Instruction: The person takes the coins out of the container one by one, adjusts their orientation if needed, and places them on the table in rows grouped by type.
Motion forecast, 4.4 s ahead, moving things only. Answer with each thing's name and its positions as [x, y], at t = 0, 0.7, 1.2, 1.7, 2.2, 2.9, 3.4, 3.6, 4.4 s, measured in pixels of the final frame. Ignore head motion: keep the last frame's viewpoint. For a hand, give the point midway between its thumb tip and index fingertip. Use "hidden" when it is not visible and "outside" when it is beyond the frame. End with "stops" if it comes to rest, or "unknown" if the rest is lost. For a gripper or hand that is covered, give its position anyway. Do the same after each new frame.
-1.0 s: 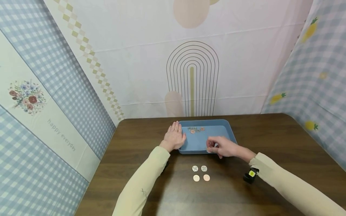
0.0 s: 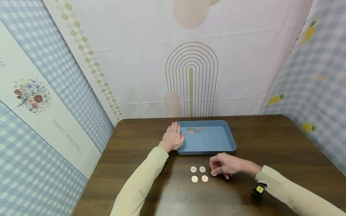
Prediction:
right hand: [214, 173] [216, 176] [214, 170] [210, 153] [205, 142] [200, 136] [197, 134] stops

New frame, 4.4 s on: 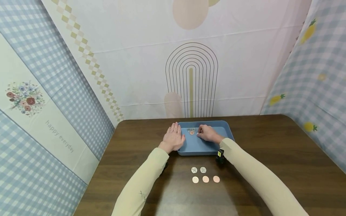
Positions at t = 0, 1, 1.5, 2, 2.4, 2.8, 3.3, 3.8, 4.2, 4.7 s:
silver coin: [198, 133] [200, 139] [203, 147] [206, 154] [210, 157] [214, 160] [215, 165] [214, 170] [215, 168] [215, 168]
right hand: [199, 134] [200, 137] [203, 144] [206, 152] [211, 156] [215, 158] [217, 162] [215, 167] [212, 161] [208, 144]

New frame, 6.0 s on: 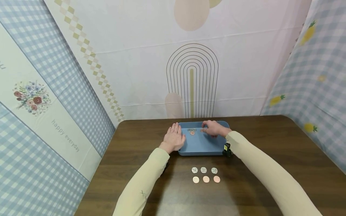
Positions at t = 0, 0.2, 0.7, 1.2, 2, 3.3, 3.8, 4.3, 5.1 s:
copper coin: [202, 130] [203, 131] [203, 133] [204, 131] [206, 130] [215, 143] [218, 157] [222, 175] [224, 186]
right hand: [202, 130] [202, 130] [202, 135] [203, 134] [207, 130] [215, 142] [218, 156] [222, 175] [224, 184]

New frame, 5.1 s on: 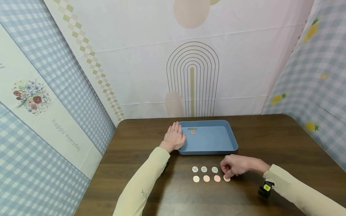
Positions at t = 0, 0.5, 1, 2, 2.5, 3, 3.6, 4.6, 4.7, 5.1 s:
silver coin: [195, 128] [195, 128] [195, 128] [195, 128] [195, 128] [195, 130] [196, 130] [201, 131] [202, 131] [204, 134]
right hand: [227, 176] [228, 177] [219, 161] [201, 134] [196, 130] [196, 130] [197, 132] [201, 131] [202, 131] [204, 133]

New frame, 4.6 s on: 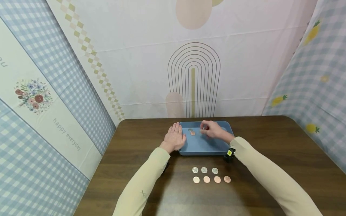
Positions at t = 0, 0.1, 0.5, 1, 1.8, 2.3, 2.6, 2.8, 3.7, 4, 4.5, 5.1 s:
silver coin: [202, 132] [202, 132] [204, 134] [209, 141] [220, 154] [224, 164] [225, 163] stops
right hand: [202, 131] [203, 131] [205, 133] [209, 140] [222, 153] [226, 162] [227, 161] [227, 161] [222, 151] [218, 143] [210, 132] [202, 126]

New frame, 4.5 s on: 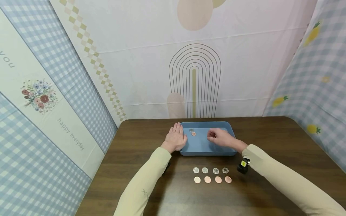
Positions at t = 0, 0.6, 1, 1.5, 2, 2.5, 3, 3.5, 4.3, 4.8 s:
copper coin: [194, 134] [194, 134] [194, 134] [194, 131] [194, 133] [195, 133] [199, 134] [206, 135] [218, 149] [232, 166]
right hand: [209, 138] [202, 132] [197, 132] [195, 132] [195, 134] [196, 133] [200, 134] [206, 135] [218, 149] [232, 165]

